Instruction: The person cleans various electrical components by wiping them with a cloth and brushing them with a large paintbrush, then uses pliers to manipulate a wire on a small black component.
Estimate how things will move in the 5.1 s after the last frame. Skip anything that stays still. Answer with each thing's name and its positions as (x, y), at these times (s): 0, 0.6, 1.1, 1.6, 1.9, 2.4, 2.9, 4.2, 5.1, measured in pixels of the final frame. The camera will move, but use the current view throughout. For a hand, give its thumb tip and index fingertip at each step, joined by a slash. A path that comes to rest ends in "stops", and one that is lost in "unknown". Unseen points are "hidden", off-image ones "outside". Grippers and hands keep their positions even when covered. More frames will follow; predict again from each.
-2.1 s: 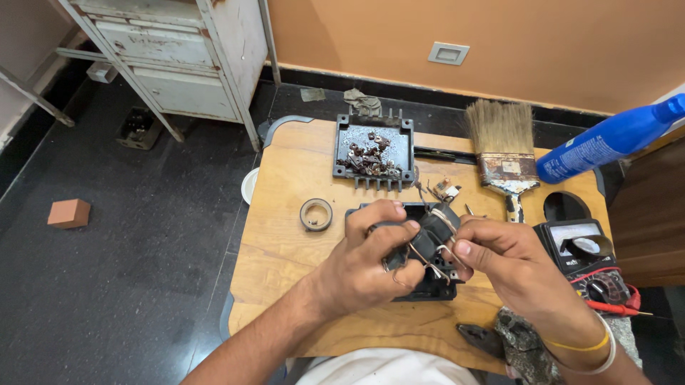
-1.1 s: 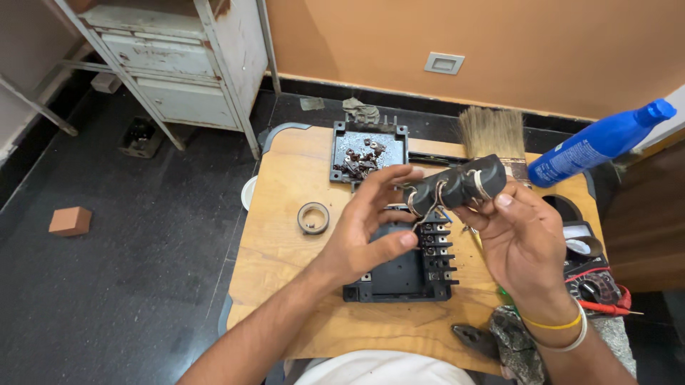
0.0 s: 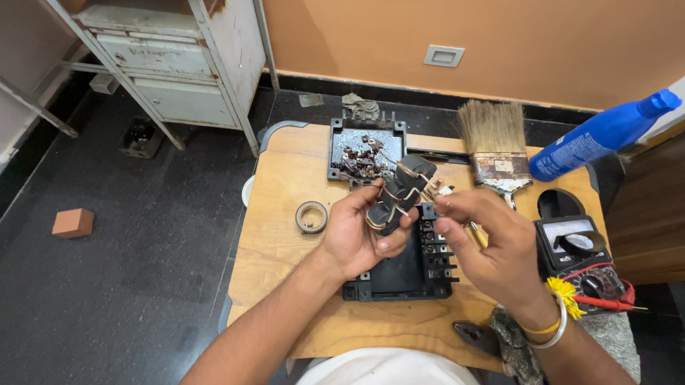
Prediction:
black component with wire windings: (399, 195) (396, 199) (406, 203) (411, 205) (403, 203) (402, 207) (416, 217) (381, 196) (381, 200)
left hand: (375, 183)/(406, 193) (373, 185)/(407, 200) (384, 192)/(399, 201) (407, 209)/(404, 210) (391, 194)/(396, 206) (379, 194)/(412, 194) (399, 211)/(419, 194) (376, 197)/(393, 187) (378, 200)/(389, 185)
right hand: (441, 223)/(444, 206) (437, 224)/(437, 210) (437, 216)/(422, 217) (431, 219)/(424, 212) (449, 210)/(444, 191) (446, 217)/(449, 182) (510, 159)/(435, 178) (601, 287)/(604, 258) (579, 320)/(586, 300)

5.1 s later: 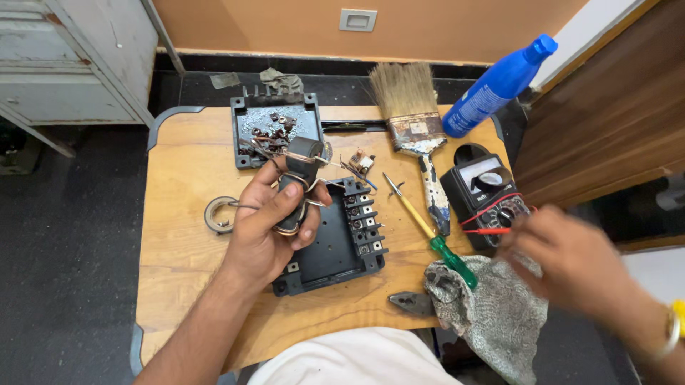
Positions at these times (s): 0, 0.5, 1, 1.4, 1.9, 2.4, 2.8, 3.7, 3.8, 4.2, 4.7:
black component with wire windings: (296, 184) (300, 182) (306, 189) (310, 192) (311, 191) (305, 184) (306, 189) (319, 221) (318, 220) (285, 194) (280, 177)
pink-handled pliers: (420, 305) (420, 305) (443, 313) (447, 314) (454, 271) (380, 265) (388, 272) (386, 288) (376, 289) (374, 267) (354, 289)
dirty grey cloth: (495, 309) (495, 276) (450, 321) stops
left hand: (292, 184)/(304, 165) (295, 186)/(307, 165) (301, 188)/(312, 170) (309, 194)/(318, 175) (310, 197)/(321, 170) (300, 199)/(309, 163) (309, 211)/(315, 167) (331, 252)/(339, 205) (329, 250)/(339, 206) (316, 214)/(300, 161) (293, 194)/(269, 152)
right hand: (504, 266)/(508, 247) (538, 286)/(503, 260) (486, 338)/(487, 294) (485, 334)/(481, 295) (520, 315)/(469, 273) (450, 294)/(401, 261) (451, 308)/(403, 263) (432, 310)/(395, 294) (452, 335)/(390, 292) (436, 308)/(388, 258) (463, 326)/(392, 286)

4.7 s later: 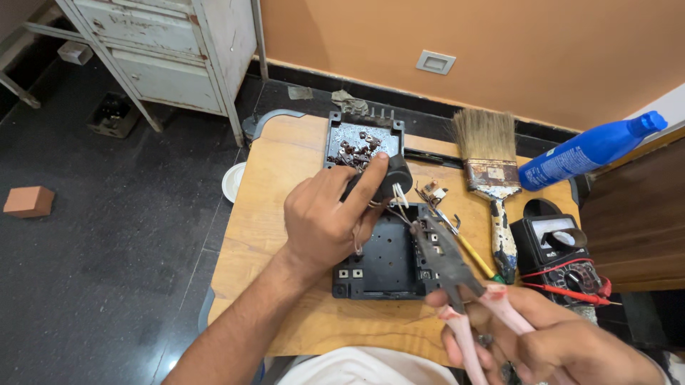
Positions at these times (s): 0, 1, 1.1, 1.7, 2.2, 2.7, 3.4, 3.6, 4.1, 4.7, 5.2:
black component with wire windings: (381, 184) (378, 181) (377, 173) (377, 164) (374, 184) (362, 219) (348, 145) (358, 155) (368, 162) (353, 150) (344, 137)
pink-handled pliers: (467, 291) (440, 275) (436, 269) (437, 253) (443, 251) (446, 245) (489, 246) (496, 189) (507, 176) (423, 219) (462, 242)
left hand: (383, 202)/(384, 159) (374, 191)/(384, 161) (380, 191)/(379, 149) (389, 187)/(381, 141) (377, 212)/(391, 179) (379, 243)/(396, 225) (373, 161)/(367, 143) (386, 176)/(378, 149) (390, 184)/(386, 164) (356, 138)/(366, 153) (363, 161)/(348, 126)
right hand: (535, 364)/(456, 312) (484, 338)/(415, 287) (476, 337)/(411, 282) (472, 323)/(412, 260) (476, 304)/(431, 258) (511, 253)/(444, 232) (495, 276)/(459, 242) (523, 212)/(512, 154) (537, 177)/(527, 135) (449, 251)/(443, 208) (474, 283)/(444, 251)

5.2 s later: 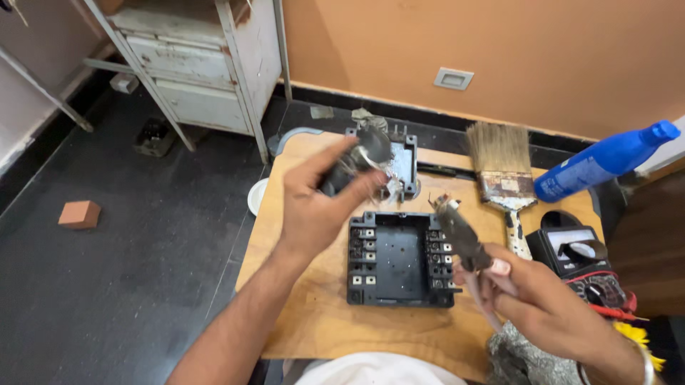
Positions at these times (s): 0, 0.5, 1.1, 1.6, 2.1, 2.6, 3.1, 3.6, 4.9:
black component with wire windings: (358, 159) (390, 193) (396, 208) (373, 221) (377, 234) (386, 238) (393, 239) (392, 233) (402, 169)
pink-handled pliers: (476, 260) (471, 258) (503, 259) (455, 278) (470, 282) (470, 289) (475, 295) (471, 289) (489, 244)
left hand: (375, 181)/(361, 149) (406, 218)/(400, 176) (404, 232)/(406, 195) (372, 214)/(389, 205) (380, 255)/(381, 224) (393, 261)/(394, 229) (401, 256)/(404, 231) (400, 242)/(404, 226) (404, 165)/(415, 162)
right hand: (490, 302)/(459, 268) (487, 280)/(450, 262) (517, 311)/(486, 277) (458, 314)/(442, 296) (479, 306)/(459, 294) (488, 319)/(450, 265) (496, 314)/(459, 274) (497, 316)/(456, 278) (506, 289)/(468, 269)

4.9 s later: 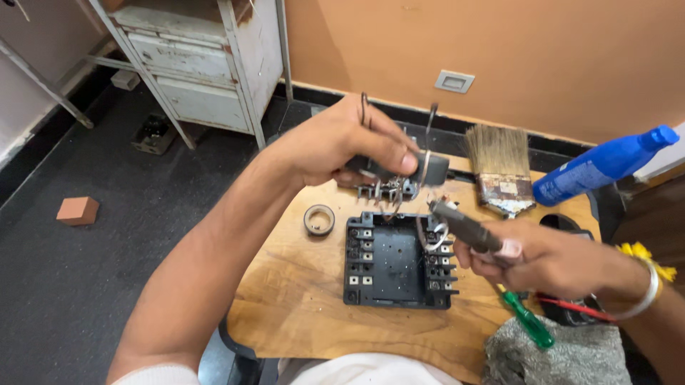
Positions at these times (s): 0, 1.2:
black component with wire windings: (401, 165) (369, 128)
pink-handled pliers: (487, 242) (450, 240)
left hand: (403, 160)/(415, 157) (393, 149)/(374, 104)
right hand: (503, 287)/(465, 267) (464, 292)/(410, 239)

